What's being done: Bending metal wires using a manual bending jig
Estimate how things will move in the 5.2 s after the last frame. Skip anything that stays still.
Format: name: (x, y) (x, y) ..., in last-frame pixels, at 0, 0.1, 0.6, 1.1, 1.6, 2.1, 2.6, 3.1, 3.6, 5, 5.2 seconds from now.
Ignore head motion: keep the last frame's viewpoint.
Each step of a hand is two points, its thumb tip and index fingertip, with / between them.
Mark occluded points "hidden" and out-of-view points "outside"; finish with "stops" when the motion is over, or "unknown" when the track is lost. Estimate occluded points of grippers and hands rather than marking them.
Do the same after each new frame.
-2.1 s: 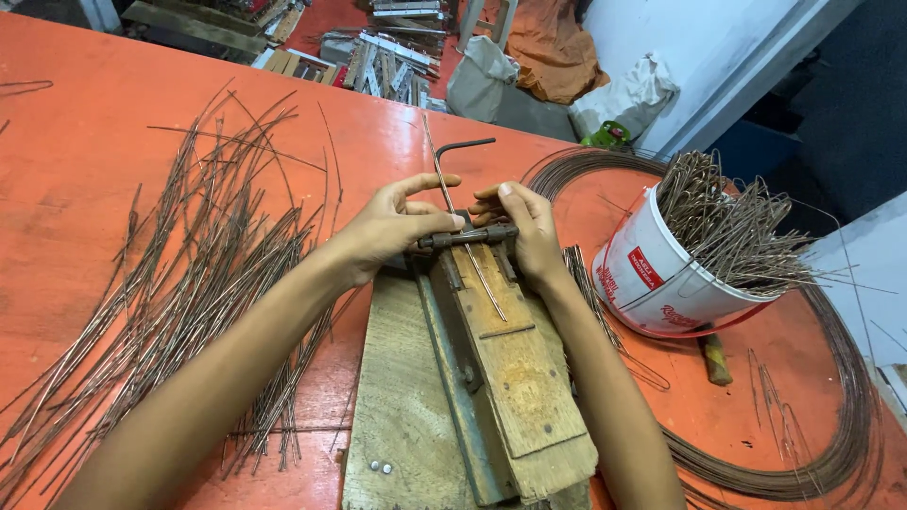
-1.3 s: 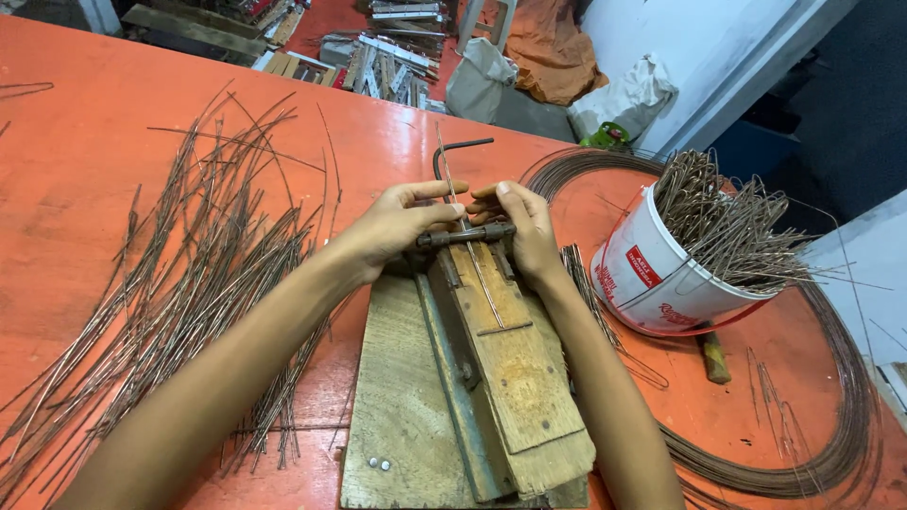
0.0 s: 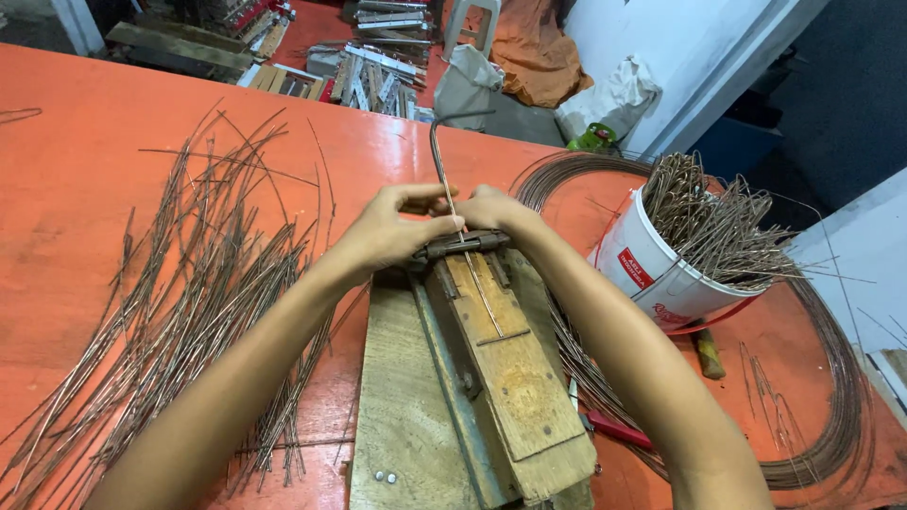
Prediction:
bent metal lever of the jig: (434, 139) (434, 134) (469, 56) (657, 220) (639, 282) (629, 293) (624, 171) (569, 92) (492, 90) (429, 167) (429, 167)
small bunch of copper-coloured wires: (461, 231) (478, 292) stops
left hand: (461, 227)/(460, 188) (438, 185)/(435, 163) (438, 223)/(422, 200) (434, 222)/(422, 204) (433, 225)/(422, 209) stops
right hand: (443, 213)/(467, 231) (431, 214)/(465, 231) (440, 163)/(459, 164) (502, 192)/(556, 208) (528, 245)/(560, 255) (539, 271)/(563, 253) (579, 193)/(554, 181) (545, 172)/(515, 168) (522, 184)/(487, 167) (511, 194)/(470, 233) (512, 192)/(474, 237)

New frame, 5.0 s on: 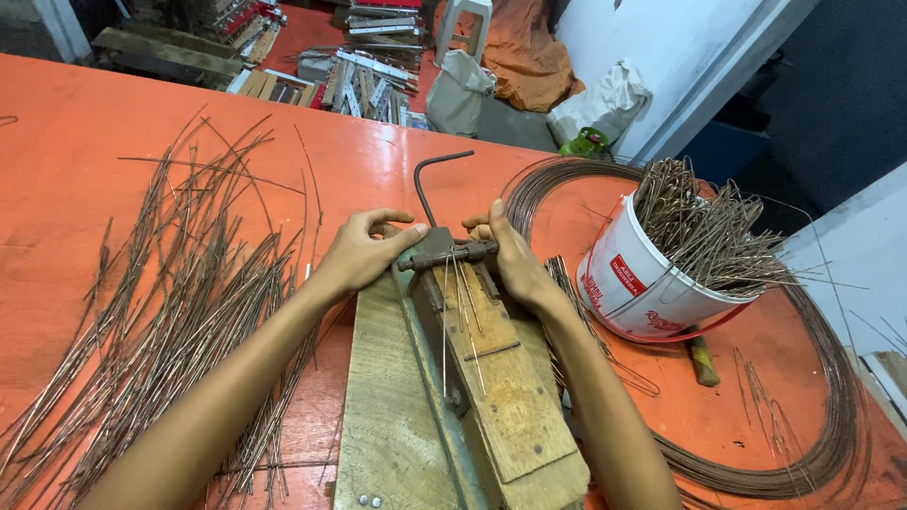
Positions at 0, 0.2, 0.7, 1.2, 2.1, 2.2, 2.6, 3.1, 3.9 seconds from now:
small bunch of copper-coloured wires: (459, 309) (459, 309) (459, 309) (461, 318) (479, 287) (477, 280) (460, 263) (434, 237) (413, 193)
left hand: (424, 233)/(413, 222) (423, 229)/(412, 219) (418, 216)/(407, 202) (457, 275)/(463, 236) (455, 241)/(451, 231) (443, 235)/(446, 230) (422, 222)/(423, 207) (406, 203)/(401, 185) (384, 157)/(368, 151)
right hand: (500, 203)/(459, 242) (501, 201)/(463, 246) (506, 194)/(498, 238) (470, 393)/(479, 349) (526, 351)/(549, 350) (537, 343)/(550, 336) (518, 309)/(525, 307) (499, 285)/(490, 279) (483, 257)/(498, 215)

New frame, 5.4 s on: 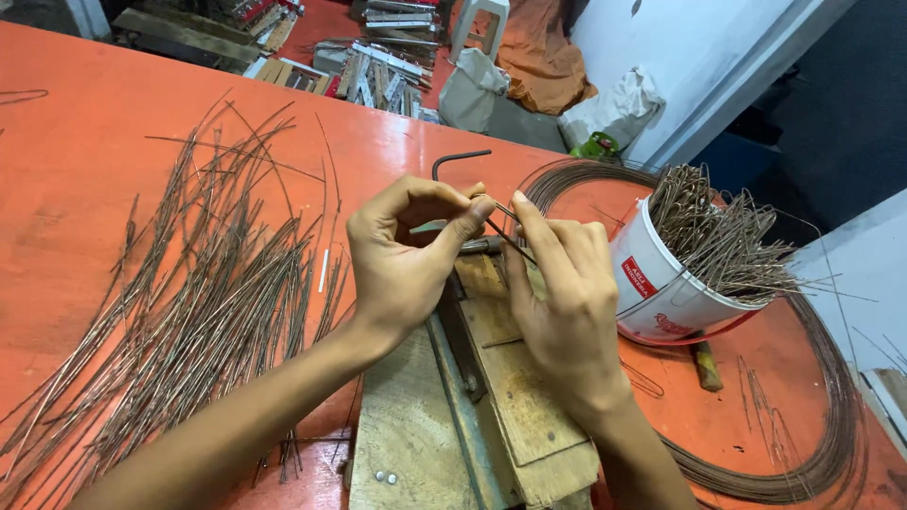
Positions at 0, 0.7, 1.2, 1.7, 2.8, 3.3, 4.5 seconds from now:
small bunch of copper-coloured wires: (507, 227) (602, 225) (574, 273) hidden hidden hidden hidden
left hand: (490, 208)/(471, 206) (497, 209)/(494, 187) (486, 206)/(491, 183) (487, 202)/(490, 181) (437, 141)/(442, 133) (314, 165)/(300, 145) (264, 227)/(260, 192)
right hand: (509, 243)/(519, 199) (595, 247)/(607, 239) (572, 288)/(591, 285) (557, 292)/(582, 277) (552, 291)/(559, 260) (554, 207)/(544, 194) (474, 247)/(462, 237)

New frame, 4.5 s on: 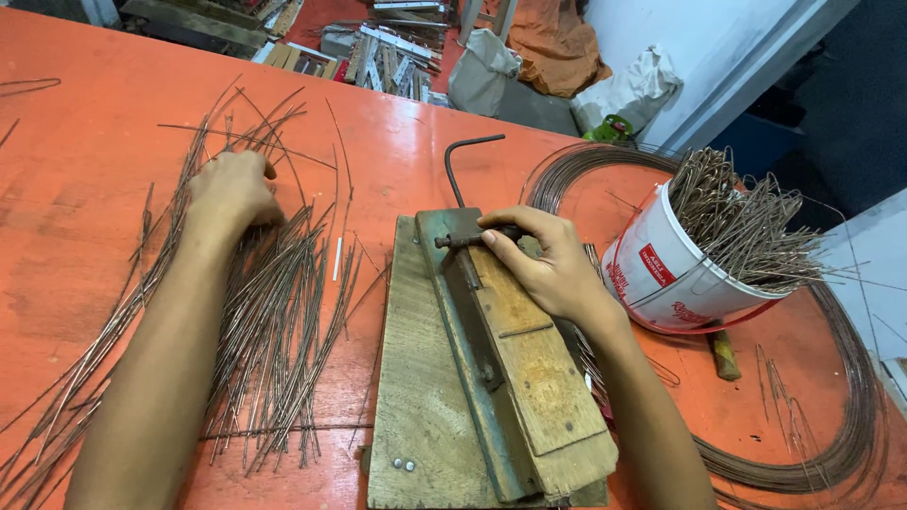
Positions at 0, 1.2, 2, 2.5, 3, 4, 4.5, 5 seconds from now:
small bunch of copper-coloured wires: hidden hidden (280, 204) (309, 144) (391, 143) (417, 151) (444, 140) (419, 113)
left hand: (275, 212)/(270, 177) (291, 238)/(293, 230) (305, 179)/(310, 156) (334, 91)/(334, 69) (398, 84)/(388, 46) (439, 125)/(442, 72) (441, 155)/(458, 115) (429, 110)/(402, 51)
right hand: (488, 232)/(475, 222) (485, 233)/(476, 227) (485, 231)/(473, 223) (485, 231)/(476, 225) (485, 231)/(476, 225) (485, 232)/(476, 226) (486, 231)/(478, 225) (529, 224)/(504, 186)

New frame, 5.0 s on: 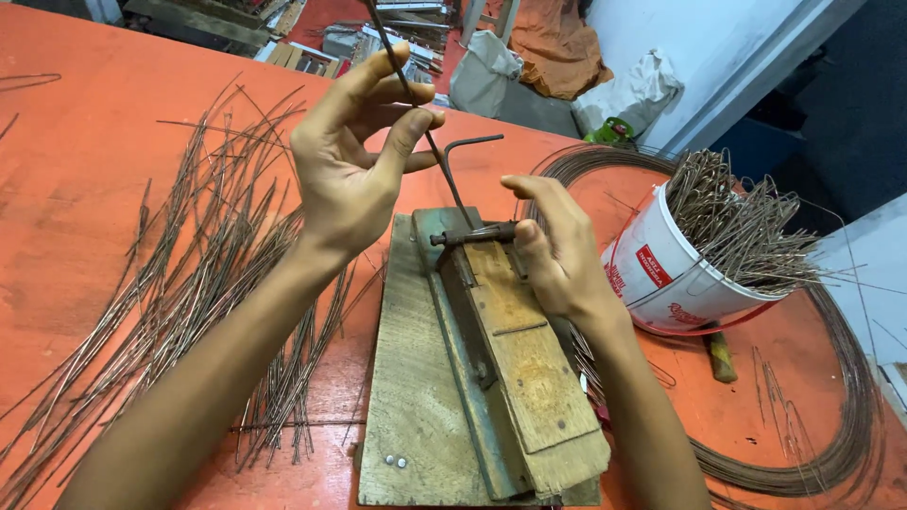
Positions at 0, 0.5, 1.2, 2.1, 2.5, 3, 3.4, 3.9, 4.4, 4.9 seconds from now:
bent metal lever of the jig: (446, 154) (446, 154) (446, 154) (446, 154) (446, 154) (444, 154) (450, 125) (457, 102) (473, 64) (528, 60)
small bunch of copper-coloured wires: (418, 113) (401, 137) (468, 213) (474, 227) (473, 227) (472, 226) (473, 223) (499, 293) stops
left hand: (428, 110)/(401, 51) (404, 136)/(381, 101) (464, 196)/(455, 166) (473, 212)/(467, 181) (474, 212)/(469, 179) (474, 214)/(467, 182) (475, 215)/(470, 182) (446, 191)/(442, 174) (449, 210)/(443, 209) (443, 209)/(438, 218)
right hand: (527, 225)/(503, 187) (528, 214)/(511, 172) (514, 207)/(509, 174) (527, 191)/(514, 186) (508, 166)/(495, 215) (472, 210)/(476, 217) (461, 202)/(489, 222) (451, 192)/(491, 213) (456, 168)/(478, 178) (480, 129)/(506, 117)

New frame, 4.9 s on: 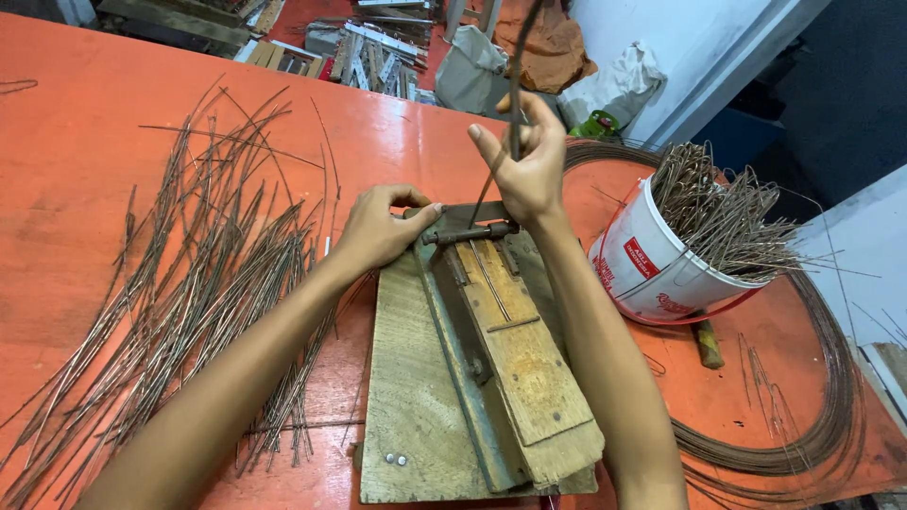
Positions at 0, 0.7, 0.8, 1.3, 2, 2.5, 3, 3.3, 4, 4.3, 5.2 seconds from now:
bent metal lever of the jig: (517, 60) (647, 150) (657, 180) (654, 254) (646, 299) (622, 103) (506, 68) (472, 89) (436, 149) stops
left hand: (436, 207)/(431, 216) (440, 210)/(435, 210) (439, 211)/(435, 210) (440, 210)/(435, 211) (440, 209)/(434, 208) (440, 210)/(434, 209) (442, 210)/(436, 208) (443, 212)/(436, 209) (442, 212)/(436, 210) (443, 212)/(436, 209) (435, 184)/(435, 185)
right hand: (471, 127)/(496, 115) (522, 181)/(567, 175) (531, 202)/(578, 186) (535, 260)/(570, 238) (562, 278)/(575, 259) (565, 168)/(560, 148) (528, 164)/(495, 129) (538, 159)/(480, 152) (514, 175)/(478, 218) (507, 178)/(477, 229) (510, 205)/(517, 176)

